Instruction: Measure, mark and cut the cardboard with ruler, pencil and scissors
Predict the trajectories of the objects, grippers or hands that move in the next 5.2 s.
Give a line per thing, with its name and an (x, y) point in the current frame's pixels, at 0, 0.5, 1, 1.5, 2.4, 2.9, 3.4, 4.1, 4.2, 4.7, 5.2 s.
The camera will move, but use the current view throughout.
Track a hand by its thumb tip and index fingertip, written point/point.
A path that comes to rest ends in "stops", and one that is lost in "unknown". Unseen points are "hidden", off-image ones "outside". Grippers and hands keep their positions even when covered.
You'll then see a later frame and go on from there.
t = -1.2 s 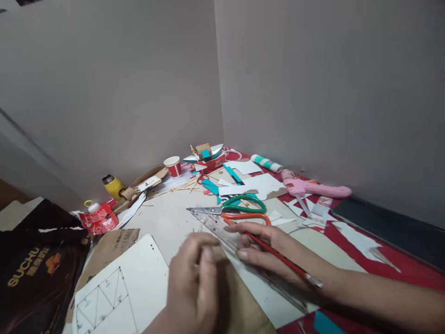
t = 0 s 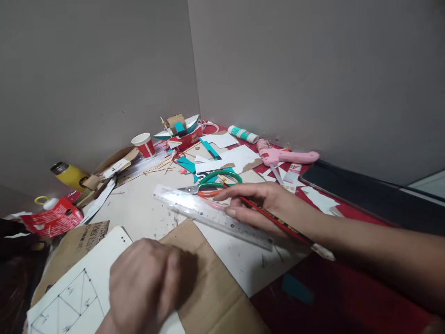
clear plastic ruler: (212, 217) (229, 220) (213, 226) (180, 210) (198, 202) (197, 204) (198, 204) (216, 197) (220, 192) (215, 236) (217, 234)
red and black pencil: (280, 224) (296, 207) (281, 213) (269, 242) (254, 240) (253, 242) (251, 247) (267, 216) (270, 215) (271, 247) (277, 244)
left hand: (172, 251)/(178, 256) (194, 249)/(190, 227) (181, 236)/(184, 242) (171, 222)/(170, 221) (179, 218)/(180, 217) (182, 217)/(182, 215) (181, 216)/(184, 214) (188, 223)/(192, 222) (195, 230)/(197, 230) (155, 195)/(168, 195) (170, 211)/(171, 209)
right hand: (222, 211)/(211, 205) (238, 210)/(233, 212) (233, 204)/(223, 198) (222, 218)/(210, 214) (218, 226)/(210, 224) (218, 230)/(210, 227) (219, 236)/(209, 232) (218, 199)/(207, 197) (219, 196)/(211, 202) (228, 239)/(240, 251) (228, 236)/(247, 244)

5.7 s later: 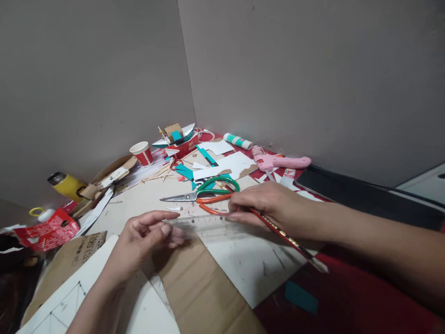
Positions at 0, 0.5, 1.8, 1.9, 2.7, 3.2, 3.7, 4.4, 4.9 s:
clear plastic ruler: (212, 224) (215, 218) (203, 212) (203, 212) (200, 214) (199, 213) (207, 227) (221, 246) (126, 224)
red and black pencil: (278, 230) (259, 212) (254, 245) (255, 244) (253, 281) (253, 280) (259, 268) (269, 250) (277, 240)
left hand: (175, 225)/(177, 215) (186, 232)/(187, 234) (184, 225)/(181, 230) (183, 225)/(181, 231) (183, 226)/(180, 231) (181, 228)/(179, 231) (184, 238)/(181, 240) (196, 227)/(199, 222) (138, 193)/(139, 201)
right hand: (227, 215)/(239, 221) (225, 205)/(232, 203) (221, 238)/(218, 234) (221, 238)/(218, 235) (228, 281)/(232, 289) (231, 281)/(226, 287) unknown

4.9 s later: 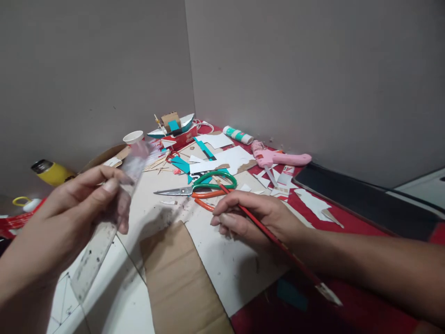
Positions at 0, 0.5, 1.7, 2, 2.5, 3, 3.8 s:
clear plastic ruler: (111, 221) (142, 239) (146, 232) (146, 232) (145, 232) (140, 238) (143, 239)
red and black pencil: (275, 239) (254, 241) (246, 241) (247, 243) (247, 242) (253, 223) (221, 212)
left hand: (126, 186)/(127, 195) (156, 223)/(155, 235) (158, 222)/(157, 230) (160, 223)/(158, 229) (159, 222)/(158, 230) (159, 224)/(160, 231) (158, 223)/(159, 233)
right hand: (217, 216)/(215, 221) (208, 224)/(208, 228) (209, 226)/(212, 232) (209, 226)/(212, 231) (208, 224)/(208, 229) (190, 220)/(186, 227) (179, 223)/(183, 223)

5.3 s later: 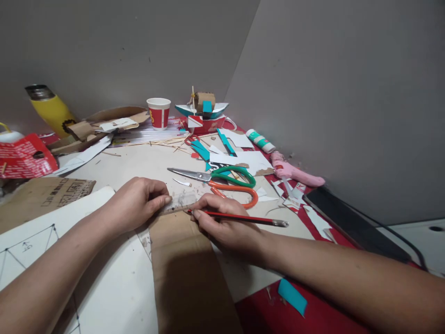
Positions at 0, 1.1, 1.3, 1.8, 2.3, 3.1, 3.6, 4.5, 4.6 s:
clear plastic ruler: (150, 210) (150, 209) (151, 209) (150, 209) (151, 209) (151, 210) (123, 201) (117, 217) (118, 217)
red and black pencil: (238, 218) (237, 218) (238, 215) (238, 214) (238, 214) (245, 216) (266, 294) (257, 287) (257, 286)
left hand: (171, 198)/(162, 210) (172, 199)/(162, 211) (172, 200)/(163, 212) (172, 199)/(163, 211) (172, 200)/(164, 211) (173, 198)/(163, 210) (155, 180)/(139, 192) (145, 202)/(135, 217) (146, 203)/(136, 217)
right hand: (196, 212)/(193, 217) (196, 212)/(194, 219) (195, 213)/(196, 219) (195, 213)/(195, 219) (196, 212)/(194, 219) (199, 213)/(195, 218) (209, 282)/(195, 283) unknown

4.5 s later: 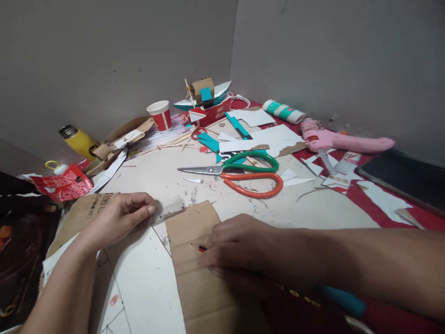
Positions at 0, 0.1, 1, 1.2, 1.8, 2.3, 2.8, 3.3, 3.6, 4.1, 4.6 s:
red and black pencil: (275, 284) (274, 284) (266, 280) (265, 280) (267, 280) (263, 277) (245, 207) (230, 215) (228, 215) stops

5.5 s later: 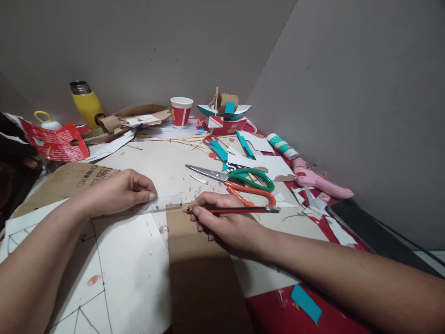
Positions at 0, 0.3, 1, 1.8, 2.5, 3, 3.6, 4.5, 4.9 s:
clear plastic ruler: (133, 206) (133, 205) (176, 230) (199, 285) (202, 272) (201, 270) (200, 280) (201, 286) (201, 285)
red and black pencil: (233, 211) (232, 209) (275, 196) (250, 190) (243, 192) (242, 192) (262, 188) (228, 192) (229, 195)
left hand: (159, 198)/(153, 208) (159, 197)/(152, 207) (201, 176)/(185, 161) (198, 225)/(171, 198) (201, 222)/(173, 200) (206, 223)/(173, 199) (200, 226)/(171, 199) (198, 228)/(173, 200) (197, 228)/(173, 200)
right hand: (190, 213)/(190, 217) (190, 214)/(191, 217) (237, 167)/(217, 170) (227, 170)/(213, 175) (219, 173)/(206, 179) (218, 173)/(206, 180) (226, 177)/(214, 185) (215, 219)/(229, 229) (217, 224)/(234, 233)

